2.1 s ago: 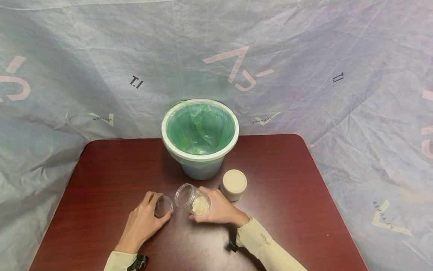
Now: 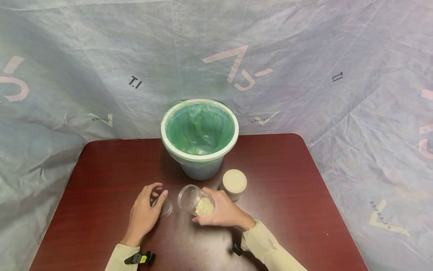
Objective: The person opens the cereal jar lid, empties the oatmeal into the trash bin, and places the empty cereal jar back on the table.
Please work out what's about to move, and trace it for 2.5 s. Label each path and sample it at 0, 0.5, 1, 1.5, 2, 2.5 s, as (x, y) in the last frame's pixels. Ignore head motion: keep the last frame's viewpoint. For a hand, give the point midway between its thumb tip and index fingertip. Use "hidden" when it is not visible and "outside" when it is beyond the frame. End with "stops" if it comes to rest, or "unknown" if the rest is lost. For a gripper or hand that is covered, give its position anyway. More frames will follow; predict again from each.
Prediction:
clear plastic cereal jar: (196, 202) (205, 197) (219, 181) (223, 180) (224, 179) (229, 169)
left hand: (164, 188) (159, 163) (160, 143) (161, 136) (168, 127) (170, 130)
right hand: (196, 211) (202, 206) (215, 191) (219, 190) (220, 189) (225, 179)

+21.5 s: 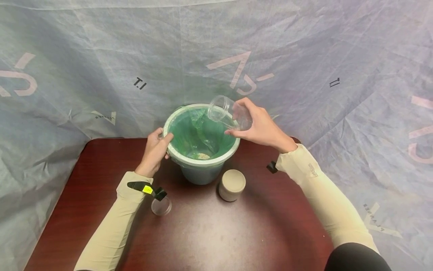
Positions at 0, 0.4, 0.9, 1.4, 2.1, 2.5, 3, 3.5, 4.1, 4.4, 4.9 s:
clear plastic cereal jar: (229, 114) (234, 116) (242, 131) (242, 149) (229, 177) (223, 181) (213, 185) (200, 191) (196, 195) (194, 196) (191, 195)
right hand: (231, 121) (232, 127) (237, 137) (236, 154) (222, 180) (216, 185) (206, 190) (196, 196) (191, 199) (189, 200) (186, 199)

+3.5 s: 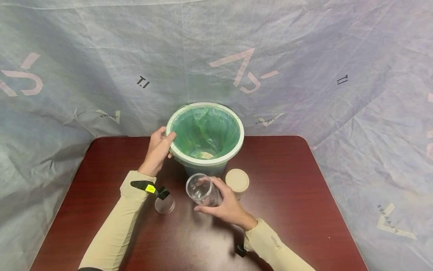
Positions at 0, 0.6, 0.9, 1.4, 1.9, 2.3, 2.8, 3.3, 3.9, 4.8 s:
clear plastic cereal jar: (202, 191) (199, 195) (197, 195) (194, 195) (191, 194) (190, 193) stops
right hand: (198, 195) (194, 199) (192, 199) (189, 198) (187, 196) (186, 195) (185, 194) (185, 194) (186, 194) (203, 204)

